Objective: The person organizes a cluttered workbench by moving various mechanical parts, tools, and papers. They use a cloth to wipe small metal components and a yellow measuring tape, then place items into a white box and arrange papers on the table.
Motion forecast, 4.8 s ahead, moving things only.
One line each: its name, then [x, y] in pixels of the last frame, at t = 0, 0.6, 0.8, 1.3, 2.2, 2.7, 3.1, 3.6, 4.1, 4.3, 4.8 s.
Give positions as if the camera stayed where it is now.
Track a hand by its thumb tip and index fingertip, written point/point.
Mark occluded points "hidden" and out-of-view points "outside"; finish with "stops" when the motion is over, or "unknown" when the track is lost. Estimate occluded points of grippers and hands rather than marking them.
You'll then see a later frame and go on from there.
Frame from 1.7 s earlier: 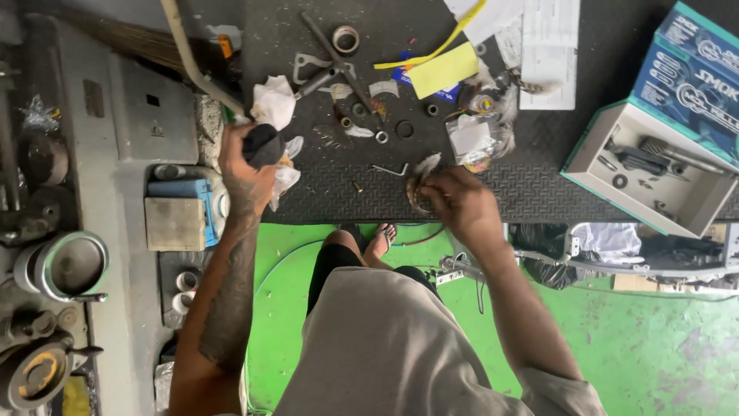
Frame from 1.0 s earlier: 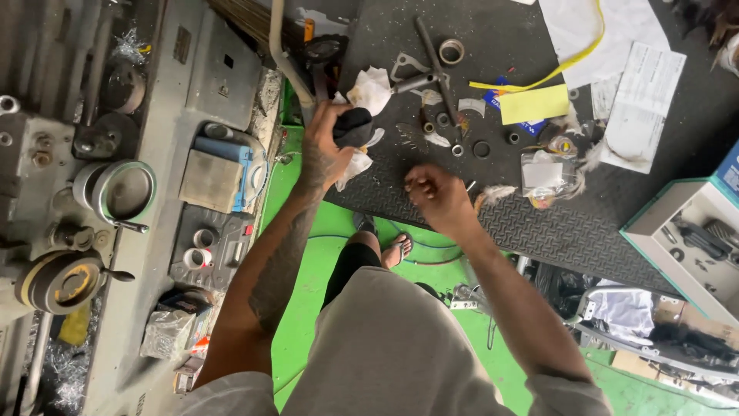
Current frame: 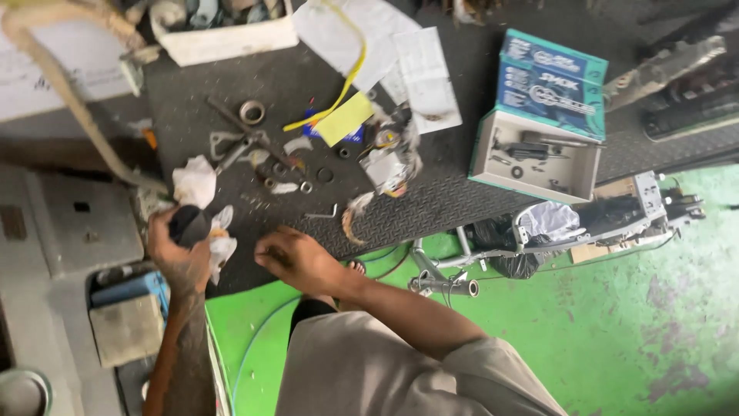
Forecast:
black and white rag bundle: [194, 222] [199, 219] [196, 222] [197, 221] [203, 225] [203, 223] [206, 225] [209, 225] [201, 223] [202, 227] [205, 228]
white paper sheets: [352, 40] [352, 40] [352, 40] [352, 40] [353, 28] [393, 55] [386, 87] [388, 82] [394, 72] [395, 73] [369, 92]
left hand: [194, 210]/[183, 210] [200, 220]/[187, 209] [197, 213]/[191, 210] [196, 216]/[189, 209] [212, 224]/[190, 208] [207, 224]/[191, 210] [214, 227]/[192, 211] [210, 233]/[193, 209] [213, 221]/[195, 211] [219, 224]/[194, 211] [208, 226]/[194, 213]
right hand: [267, 259]/[264, 250] [564, 164]/[554, 155] [502, 153]/[501, 136] [371, 142]/[364, 128] outside [444, 36]/[468, 29] [389, 74]/[444, 39] [399, 65]/outside [405, 51]/outside [407, 53]/[418, 26] [330, 61]/[371, 18]

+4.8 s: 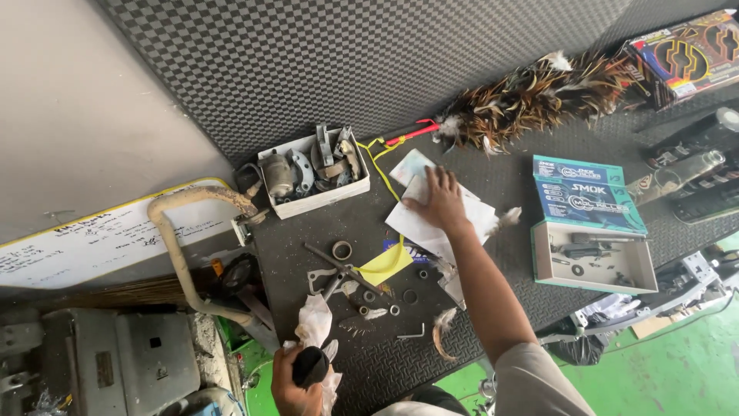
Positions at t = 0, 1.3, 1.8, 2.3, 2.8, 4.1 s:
black and white rag bundle: [313, 361] [307, 358] [309, 352] [296, 230] [391, 212] [368, 213]
white paper sheets: [439, 220] [427, 221] [555, 203] [611, 283] [654, 338] [472, 362]
T-handle socket wrench: [343, 270] [343, 270] [343, 270] [343, 270] [343, 270] [330, 369]
left hand: [313, 359]/[304, 347] [314, 360]/[301, 346] [317, 356]/[304, 339] [324, 239]/[303, 224] [393, 216]/[390, 179] [324, 406]/[313, 406]
right hand: [402, 200]/[428, 164] [418, 191]/[433, 163] [588, 209]/[614, 196] [669, 309]/[653, 288] [715, 365]/[696, 366] [498, 351]/[467, 324]

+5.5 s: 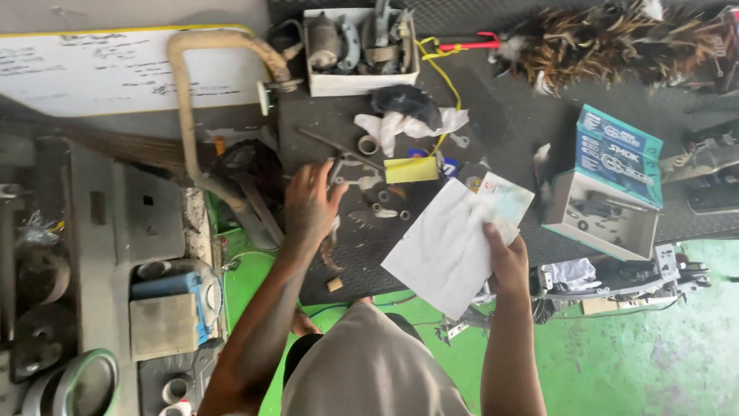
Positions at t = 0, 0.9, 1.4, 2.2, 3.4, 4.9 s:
white paper sheets: [450, 245] [462, 85] stops
small clear plastic bag: [483, 220] [483, 220] [458, 229] [446, 220] [362, 268] hidden
loose brown and white feather: [330, 245] [364, 251] hidden hidden hidden hidden
left hand: [346, 183]/[330, 163] [379, 290]/[371, 261] [445, 218]/[455, 213] [437, 228]/[447, 222] [361, 279]/[360, 264] [410, 222]/[415, 222]
right hand: [490, 221]/[493, 229] [515, 167]/[531, 147] [488, 209]/[476, 196] [506, 214]/[504, 205] [521, 200]/[521, 202] [477, 224]/[486, 215]

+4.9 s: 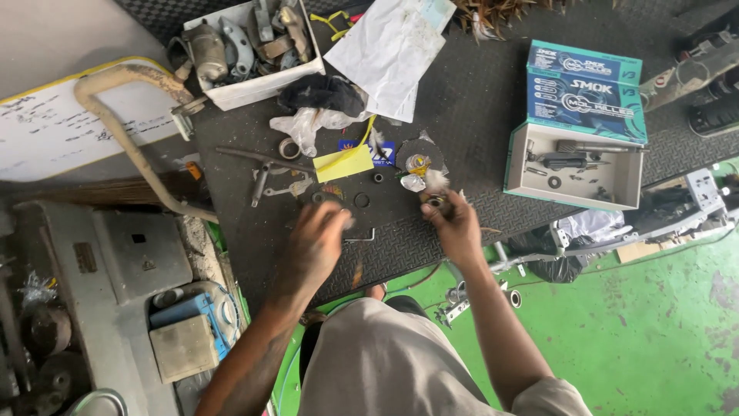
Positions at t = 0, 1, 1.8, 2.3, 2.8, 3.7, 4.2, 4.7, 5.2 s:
black and white rag bundle: [319, 106] [319, 106] [319, 106] [319, 106] [346, 101] [435, 186] [450, 194] [415, 165] [435, 216]
yellow strap: [367, 132] [367, 132] [367, 132] [367, 132] [367, 132] [367, 132] [367, 132] [371, 141] [378, 143]
yellow card: [343, 163] [343, 163] [343, 163] [343, 163] [343, 163] [343, 163] [365, 152] [332, 191] [332, 191]
left hand: [342, 225]/[346, 224] [430, 190]/[438, 158] [359, 240]/[355, 238] [249, 72]/[247, 59] [330, 113]/[344, 94] [418, 228]/[435, 184] [379, 172]/[376, 130] [371, 193]/[364, 163] [393, 193]/[389, 192]
right hand: [420, 210]/[429, 198] [450, 182]/[441, 184] [447, 226]/[465, 229] [431, 215]/[435, 212] [429, 216]/[436, 212] [426, 185]/[435, 171] [440, 196]/[456, 149] [415, 182]/[415, 138] [431, 228]/[443, 156]

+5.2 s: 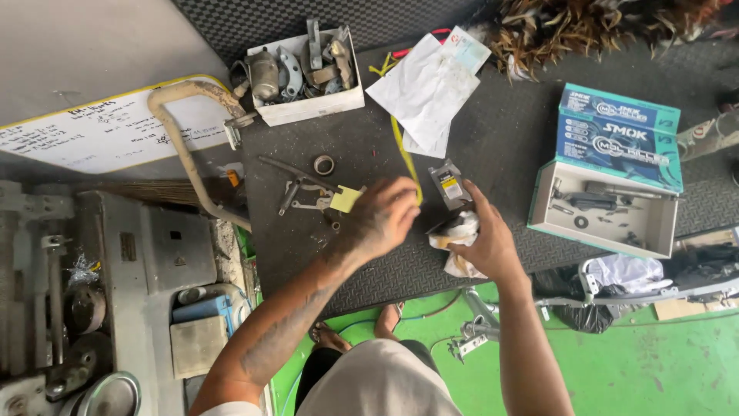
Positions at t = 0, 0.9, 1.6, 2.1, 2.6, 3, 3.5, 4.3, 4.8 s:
black and white rag bundle: [455, 237] [479, 261] [479, 252] [484, 244] [470, 254] [476, 251] [437, 254] [436, 275] [433, 271]
yellow strap: [406, 162] [463, 212] [481, 210] [486, 200] [473, 211] [478, 214] [466, 242] [478, 257] [467, 258]
left hand: [416, 210]/[412, 209] [446, 138]/[437, 130] [465, 60]/[474, 33] [490, 34]/[489, 38] [468, 59]/[474, 61] [438, 156]/[447, 149] [453, 220]/[446, 213] [411, 238]/[410, 235] [400, 251]/[409, 241]
right hand: [449, 249]/[468, 180] [459, 261]/[473, 242] [466, 245]/[486, 234] [488, 255]/[490, 233] [464, 256]/[485, 234] [467, 258]/[499, 223] [434, 260]/[447, 213] [411, 264]/[431, 240] [418, 266]/[438, 247]

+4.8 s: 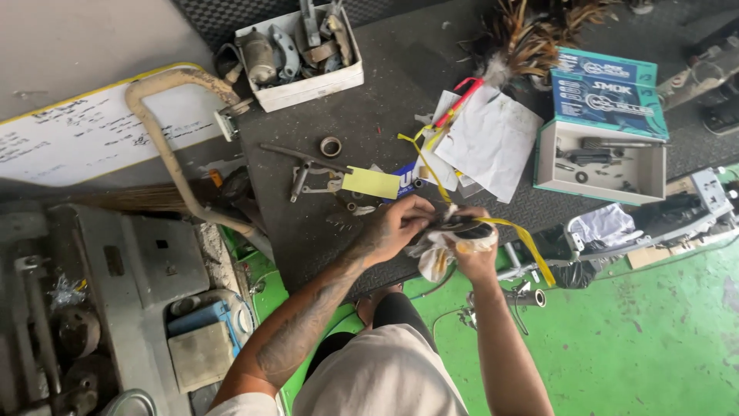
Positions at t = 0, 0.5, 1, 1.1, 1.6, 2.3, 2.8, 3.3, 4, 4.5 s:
black and white rag bundle: [457, 239] [471, 221] [470, 222] [470, 221] [469, 223] [465, 225] [474, 227] [483, 223] [467, 212] [508, 201]
yellow strap: [491, 221] [499, 208] [502, 211] [502, 211] [502, 213] [497, 218] [511, 220] [519, 204] [507, 167] [565, 161]
yellow card: [372, 183] [372, 183] [387, 183] [392, 176] [411, 183] [391, 179] [444, 179] [388, 171] [466, 177] [514, 172]
blue printed card: [404, 178] [404, 178] [404, 178] [404, 178] [399, 174] [392, 169] [447, 169] [396, 143] [476, 165] hidden
left hand: [427, 221]/[435, 211] [375, 227]/[340, 181] [381, 188]/[373, 179] [399, 181]/[395, 162] [407, 196]/[400, 177] [389, 191]/[387, 165] [432, 183]/[433, 172] [403, 170]/[387, 175] [473, 184]/[465, 185] [416, 202]/[418, 183]
right hand: [442, 236]/[458, 215] [459, 210]/[484, 195] [458, 213]/[483, 196] [455, 212]/[481, 195] [456, 215]/[484, 195] [460, 219]/[483, 197] [467, 222]/[486, 200] [477, 212]/[487, 196] [464, 199]/[459, 187] [516, 181]/[517, 174]

